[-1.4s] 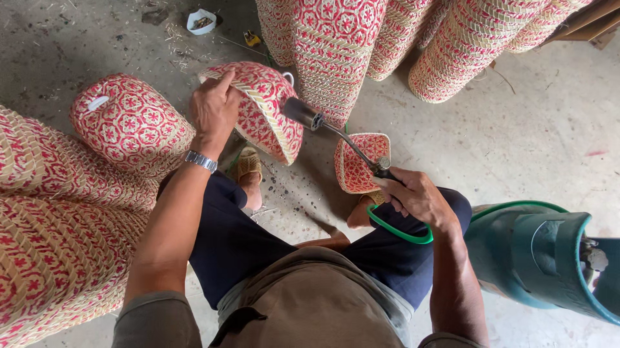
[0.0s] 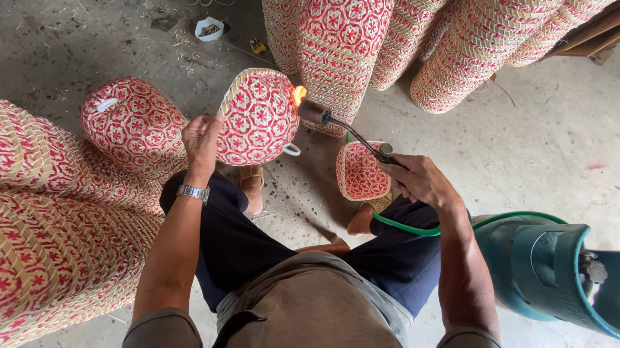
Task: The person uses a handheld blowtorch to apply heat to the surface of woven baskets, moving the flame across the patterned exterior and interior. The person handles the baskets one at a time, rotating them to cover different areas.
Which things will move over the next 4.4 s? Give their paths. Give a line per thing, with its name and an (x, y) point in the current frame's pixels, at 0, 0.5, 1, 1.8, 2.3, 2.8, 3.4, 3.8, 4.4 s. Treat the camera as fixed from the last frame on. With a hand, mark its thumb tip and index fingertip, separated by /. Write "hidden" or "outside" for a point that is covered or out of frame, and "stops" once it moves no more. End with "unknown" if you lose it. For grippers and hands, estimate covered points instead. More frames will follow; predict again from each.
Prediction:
red patterned woven basket with white loop: (257, 118) (243, 121) (230, 100) (232, 83) (232, 88) (232, 88) (248, 109) (240, 99) (233, 94)
handheld blowtorch with green hose: (353, 132) (364, 116) (362, 114) (351, 123) (353, 129) (340, 138) (320, 117) (328, 145) (348, 149)
left hand: (220, 116)/(221, 125) (183, 112)/(187, 126) (169, 112)/(192, 97) (183, 113)/(207, 92) (173, 91)/(187, 99) (191, 88)/(197, 114) (215, 105)/(223, 117) (201, 111)/(211, 103) (176, 110)/(187, 102)
right hand: (381, 163)/(392, 181) (404, 156)/(412, 175) (404, 159)/(408, 176) (382, 168)/(379, 175) (389, 162)/(396, 179) (377, 168)/(385, 183) (367, 153)/(376, 165) (368, 172)/(366, 172) (385, 172)/(391, 187)

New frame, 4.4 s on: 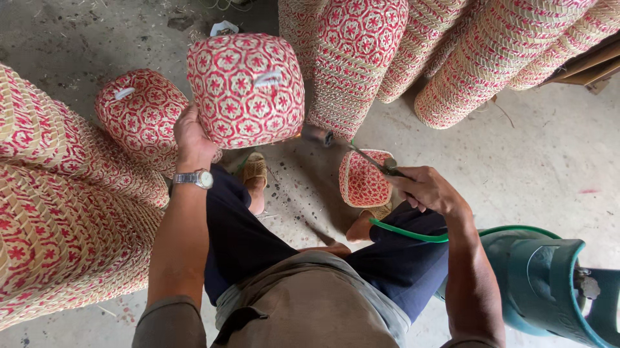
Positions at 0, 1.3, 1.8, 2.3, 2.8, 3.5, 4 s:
red patterned woven basket with white loop: (246, 90) (221, 75) (130, 97) (138, 95) (142, 100) (143, 101) (136, 99)
handheld blowtorch with green hose: (356, 151) (371, 128) (353, 132) (337, 117) (336, 119) (340, 114) (350, 115)
left hand: (189, 101)/(201, 94) (175, 105)/(183, 92) (96, 116)/(101, 120) (130, 79)/(88, 60) (110, 73)/(108, 67) (160, 98)/(102, 75) (174, 100)/(159, 72)
right hand: (391, 175)/(395, 191) (396, 164)/(398, 175) (381, 174)/(386, 185) (368, 167)/(371, 176) (364, 167)/(367, 175) (363, 165)/(365, 175) (371, 168)/(372, 179)

